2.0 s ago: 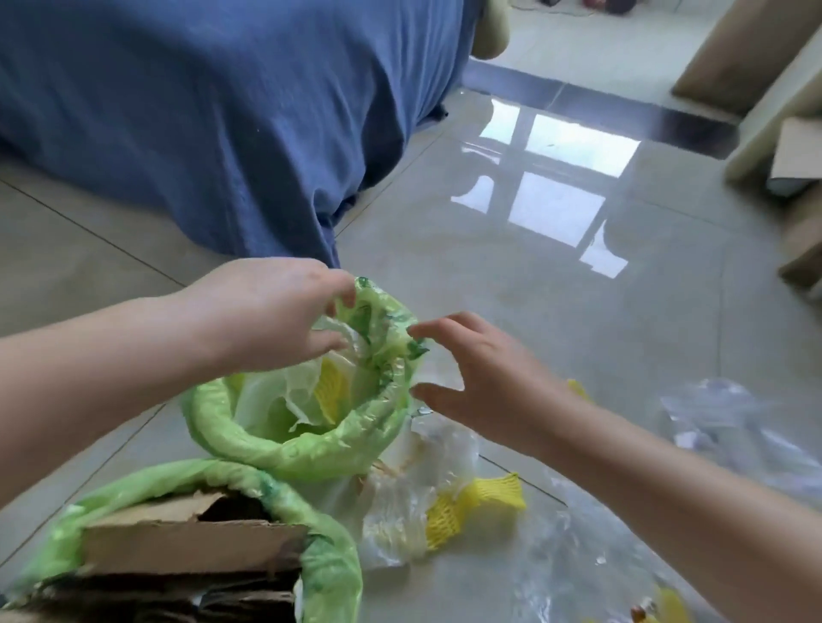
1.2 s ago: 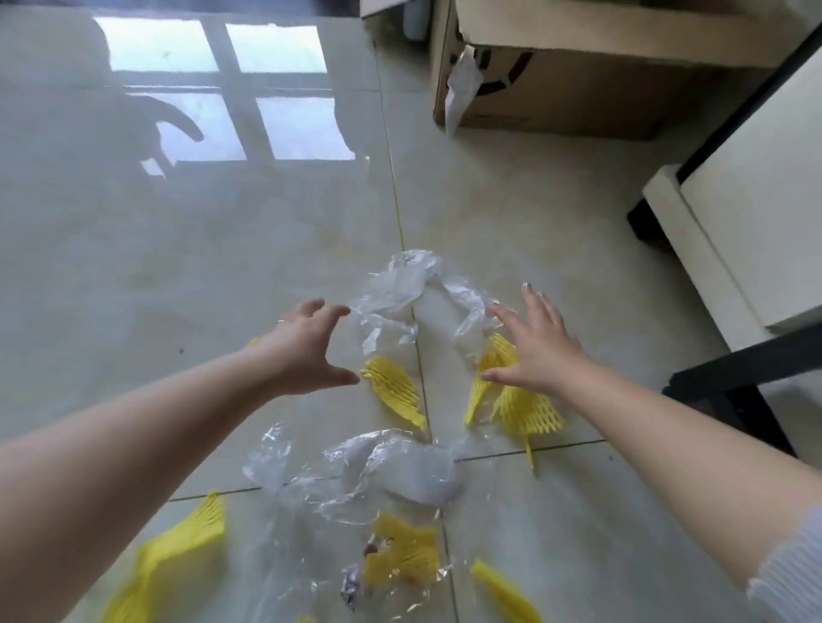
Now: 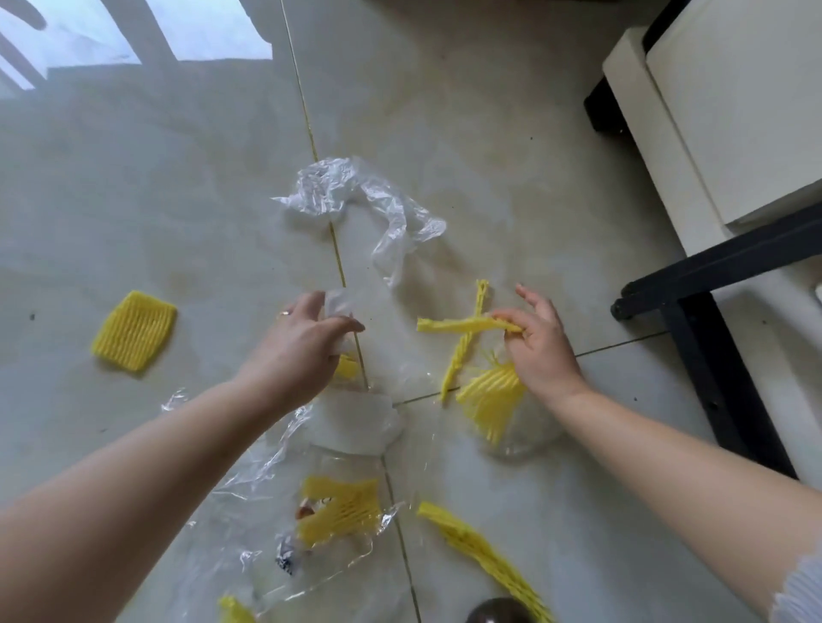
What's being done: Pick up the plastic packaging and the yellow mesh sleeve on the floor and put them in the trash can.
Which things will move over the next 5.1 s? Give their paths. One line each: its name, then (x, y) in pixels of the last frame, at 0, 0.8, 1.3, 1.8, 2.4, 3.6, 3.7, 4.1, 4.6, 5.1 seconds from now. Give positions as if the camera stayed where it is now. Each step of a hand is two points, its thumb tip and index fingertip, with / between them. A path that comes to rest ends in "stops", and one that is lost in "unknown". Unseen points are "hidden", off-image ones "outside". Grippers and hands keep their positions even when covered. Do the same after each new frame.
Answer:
large clear plastic wrap: (308, 450) (286, 449) (208, 412) outside hidden outside outside outside stops
yellow mesh sleeve: (492, 385) (479, 544) (430, 448) outside hidden outside outside hidden hidden hidden
twisted yellow mesh sleeve: (43, 599) (43, 599) (43, 599) (43, 599) (43, 599) (43, 599) (43, 599) (43, 599) (43, 599) outside
folded dark yellow mesh piece: (340, 509) (317, 497) (267, 497) outside outside stops
left hand: (333, 341)/(361, 324) (285, 380)/(295, 362) (135, 409)/(148, 372) outside unknown
right hand: (510, 335)/(483, 317) (513, 531)/(481, 501) (439, 459)/(443, 440) outside/(338, 578) unknown

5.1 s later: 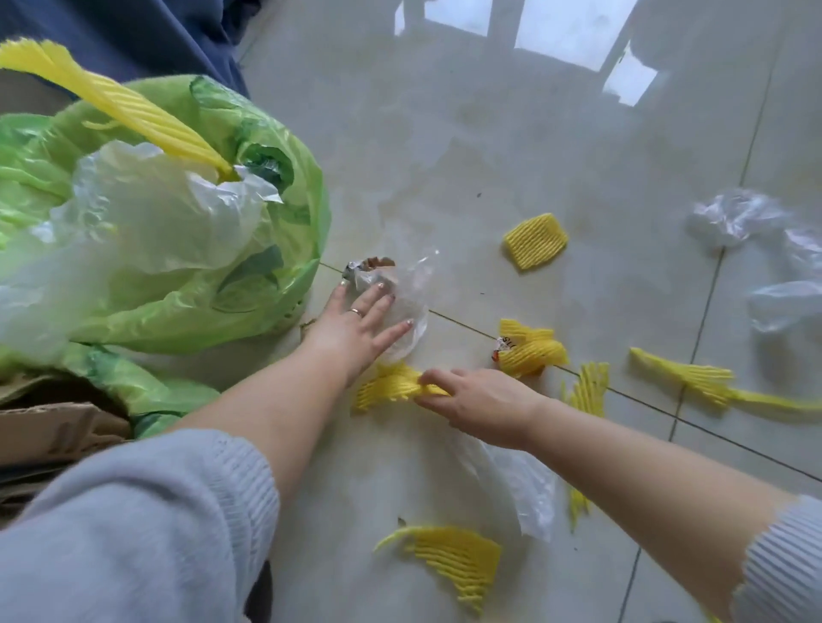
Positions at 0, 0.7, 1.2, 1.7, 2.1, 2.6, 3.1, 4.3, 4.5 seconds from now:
clear printed plastic wrapper: (392, 295) (379, 279) (420, 305) (396, 357) (402, 329) outside (108, 184) hidden hidden
twisted yellow mesh sleeve: (392, 385) (513, 258) (477, 245) (494, 367) (475, 397) (259, 222) (155, 248) hidden hidden
square yellow mesh sleeve: (534, 240) (534, 240) (489, 267) hidden hidden hidden hidden hidden hidden
folded dark yellow mesh piece: (529, 349) (529, 349) (529, 349) (518, 345) (505, 347) hidden hidden hidden hidden
left hand: (354, 359)/(411, 309) (369, 291)/(371, 294) (404, 305)/(401, 314) (381, 360)/(382, 352) (370, 322)/(377, 323) outside (72, 203)/(99, 186) unknown
right hand: (449, 406)/(411, 386) (569, 240)/(551, 224) (503, 263)/(517, 248) (526, 401)/(529, 384) (514, 382)/(514, 364) (322, 226)/(362, 216) (153, 187)/(146, 176) (514, 472)/(495, 410) (617, 565)/(604, 502)

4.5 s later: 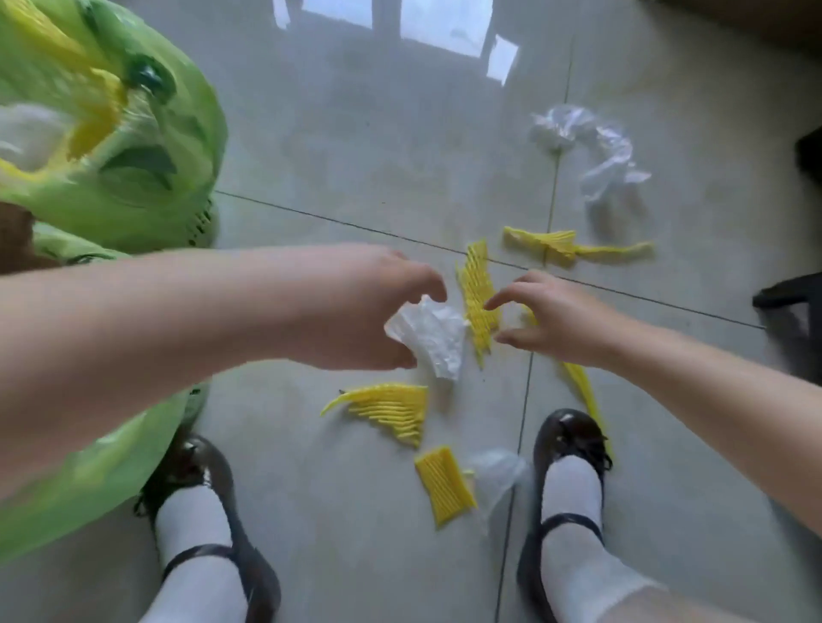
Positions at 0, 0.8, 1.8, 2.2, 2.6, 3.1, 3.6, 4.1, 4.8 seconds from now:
crumpled clear plastic piece: (430, 334) (414, 408) (445, 503) (397, 433) (435, 529) (418, 303) (459, 262) (432, 228) outside
triangular yellow mesh piece: (388, 407) (405, 422) (391, 440) (385, 448) (401, 387) (419, 319) (460, 277) (431, 244) outside
long yellow mesh strip: (581, 383) (540, 290) (483, 332) (486, 535) (493, 505) (517, 267) (542, 256) (537, 242) outside
flat yellow mesh piece: (478, 295) (478, 295) (527, 319) (534, 510) (539, 490) (548, 295) (570, 290) (563, 276) (193, 60)
rectangular yellow mesh sleeve: (444, 484) (444, 484) (444, 484) (444, 484) (403, 542) hidden hidden hidden hidden
small clear plastic scrap: (495, 478) (495, 478) (495, 478) (477, 470) (497, 409) (518, 341) (536, 281) (530, 268) outside
thin frayed yellow mesh strip: (560, 244) (560, 244) (560, 244) (560, 244) (560, 244) (560, 244) (587, 224) (587, 217) (262, 178)
left hand: (428, 354)/(458, 286) (378, 420)/(387, 401) (392, 494)/(413, 488) (363, 435)/(382, 423) (409, 502)/(408, 507) (410, 322)/(415, 296) (480, 271)/(459, 265) (454, 234)/(429, 235) outside
right hand: (494, 339)/(483, 306) (554, 308)/(558, 308) (518, 356)/(507, 337) (516, 488)/(474, 471) (519, 449)/(505, 445) (554, 274)/(554, 258) (567, 265)/(578, 214) (566, 246)/(572, 241) (162, 1)/(171, 5)

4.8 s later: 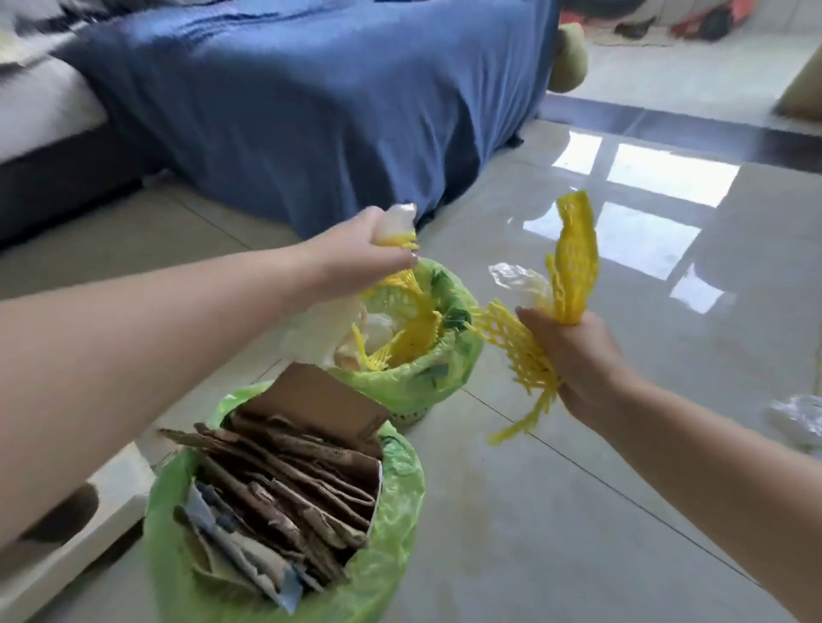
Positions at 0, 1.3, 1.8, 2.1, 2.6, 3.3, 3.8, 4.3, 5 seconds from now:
crumpled clear plastic piece: (397, 222) (377, 337) hidden hidden hidden hidden hidden hidden hidden
long yellow mesh strip: (574, 257) (395, 305) hidden hidden hidden hidden hidden hidden hidden
flat yellow mesh piece: (516, 344) (402, 364) hidden hidden hidden hidden hidden hidden hidden
crumpled whitish plastic film: (801, 415) (801, 415) (801, 415) (801, 415) outside outside (629, 356) (380, 296) (393, 326)
left hand: (423, 260)/(406, 244) (356, 351)/(366, 337) (506, 321)/(526, 299) (723, 390)/(736, 375) (809, 427)/outside (711, 418)/(715, 421) (555, 272)/(530, 261) (356, 306)/(350, 313) (377, 325)/(397, 316)
right hand: (513, 312)/(517, 316) (395, 337)/(397, 330) (578, 393)/(571, 345) (819, 464)/(817, 436) outside outside (600, 345)/(631, 370) (384, 299)/(403, 309) (418, 321)/(411, 319)

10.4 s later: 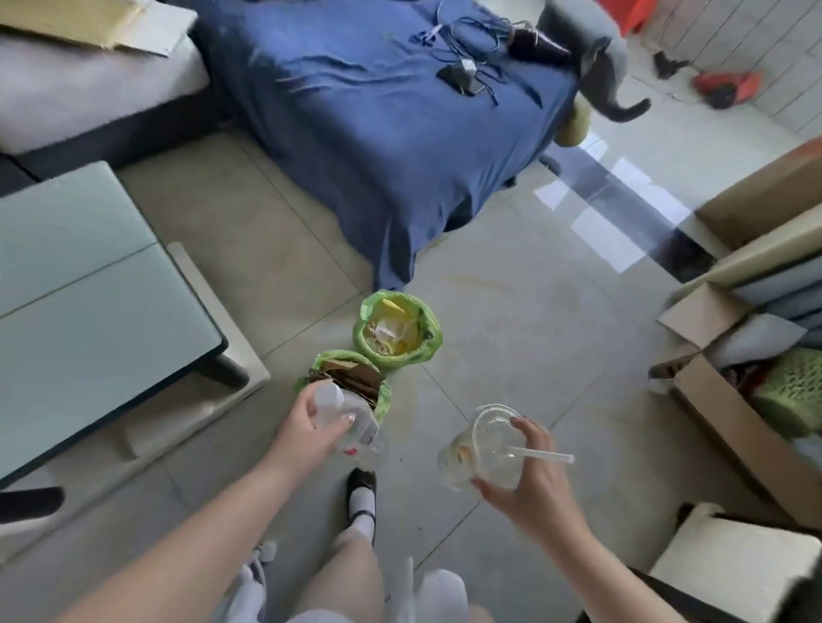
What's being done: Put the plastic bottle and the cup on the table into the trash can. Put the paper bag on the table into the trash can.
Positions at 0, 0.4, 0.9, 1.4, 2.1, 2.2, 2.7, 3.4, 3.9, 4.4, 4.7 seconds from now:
clear plastic bottle: (347, 421) (366, 320) (381, 329) (376, 328) hidden hidden hidden hidden hidden hidden hidden
clear plastic cup with straw: (485, 450) (440, 313) (403, 313) (393, 304) hidden hidden hidden hidden hidden hidden hidden
left hand: (353, 415)/(339, 386) (376, 308)/(355, 293) (390, 321)/(374, 318) (385, 325)/(364, 322) (244, 538)/(205, 558) outside outside unknown
right hand: (473, 485)/(504, 421) (427, 324)/(448, 293) (400, 324)/(404, 302) (402, 311)/(405, 284) (258, 470)/(218, 450) (225, 569)/(168, 552) outside unknown

